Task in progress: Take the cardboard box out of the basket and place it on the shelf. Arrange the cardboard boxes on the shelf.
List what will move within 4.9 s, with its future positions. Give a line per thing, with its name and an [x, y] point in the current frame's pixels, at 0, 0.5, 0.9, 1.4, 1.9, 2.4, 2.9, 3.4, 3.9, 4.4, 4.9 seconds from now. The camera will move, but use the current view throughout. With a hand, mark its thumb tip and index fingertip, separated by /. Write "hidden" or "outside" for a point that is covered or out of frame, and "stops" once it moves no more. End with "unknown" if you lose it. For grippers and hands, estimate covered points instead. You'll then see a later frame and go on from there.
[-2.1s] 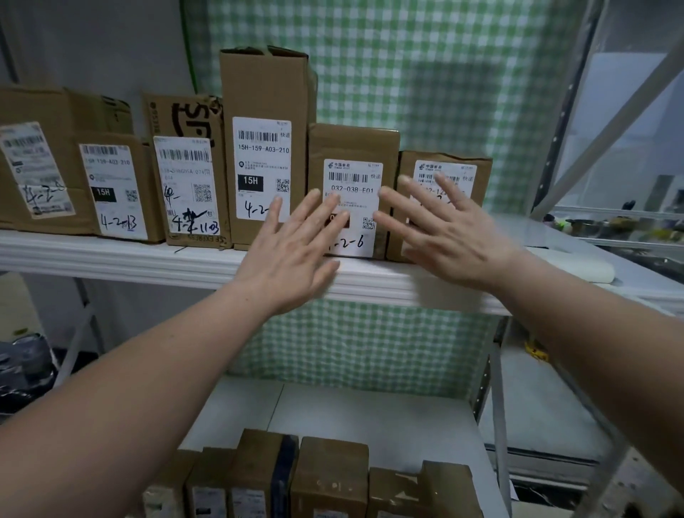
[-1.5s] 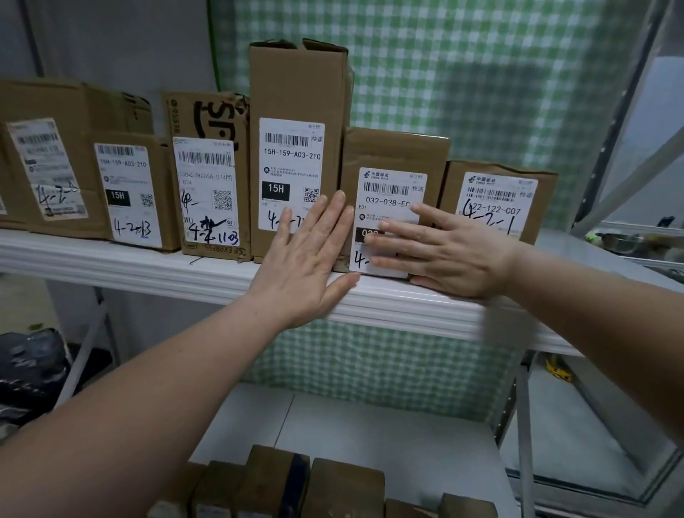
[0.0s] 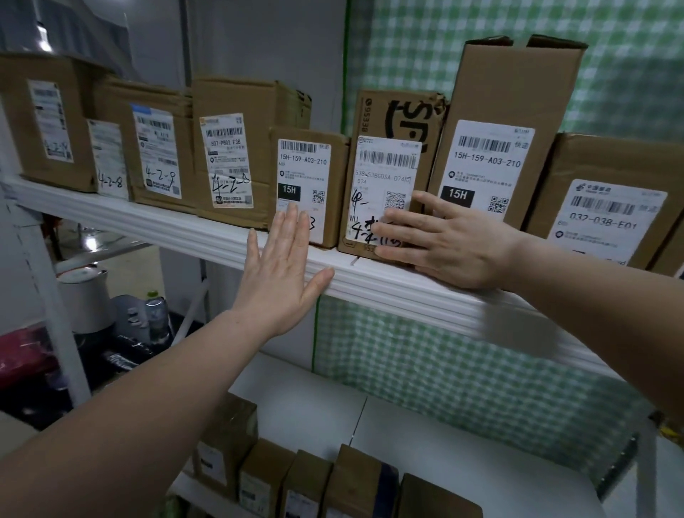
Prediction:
left hand: [328, 265]/[300, 211] [274, 255]/[246, 207] [240, 261]/[219, 217] [206, 248]/[183, 208] [165, 230]/[136, 197] [96, 212]/[75, 185] [65, 192]/[57, 178] [55, 185]/[53, 175] [16, 322]/[16, 315] [79, 451]/[79, 428] [121, 460]/[113, 433]
right hand: [409, 262]/[371, 241] [341, 248]/[304, 225] [300, 238]/[269, 218] [241, 223]/[215, 205] [190, 213]/[164, 196] [126, 199]/[105, 184] [91, 192]/[73, 178] [81, 187]/[60, 171] [85, 313]/[60, 296] [115, 441]/[95, 422] [114, 453]/[98, 435]

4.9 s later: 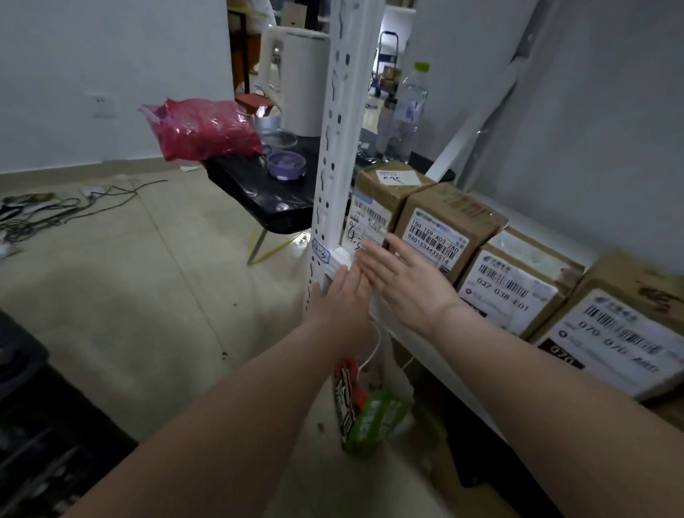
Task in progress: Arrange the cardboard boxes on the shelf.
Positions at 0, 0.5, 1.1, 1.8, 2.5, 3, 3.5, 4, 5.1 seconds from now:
left hand: [373, 314]/[363, 264] [367, 323]/[359, 265] [375, 343]/[366, 276] [417, 374]/[414, 299] [455, 414]/[454, 336] [563, 463]/[564, 448] outside outside outside
right hand: [373, 298]/[351, 255] [371, 286]/[349, 249] [418, 324]/[393, 283] [471, 368]/[443, 319] [552, 424]/[513, 374] [647, 505]/[641, 481] outside outside outside

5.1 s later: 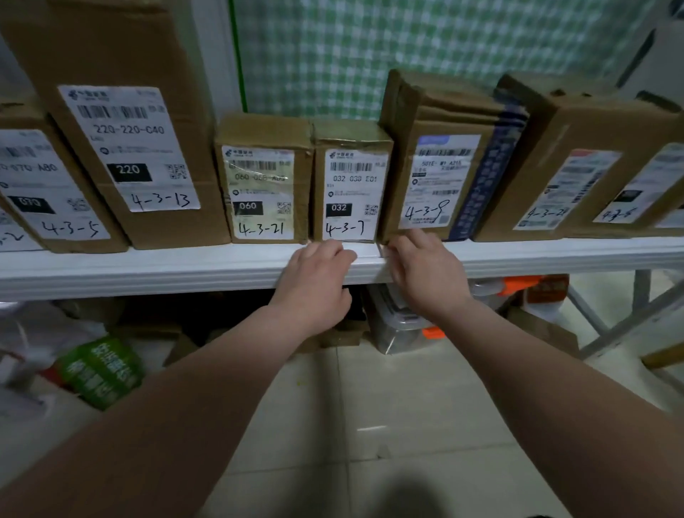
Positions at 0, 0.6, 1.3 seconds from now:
left hand: [345, 283]/[352, 252] [412, 273]/[410, 242] [512, 282]/[521, 248]
right hand: [390, 251]/[395, 251] [483, 243]/[484, 243] [569, 238]/[569, 240]

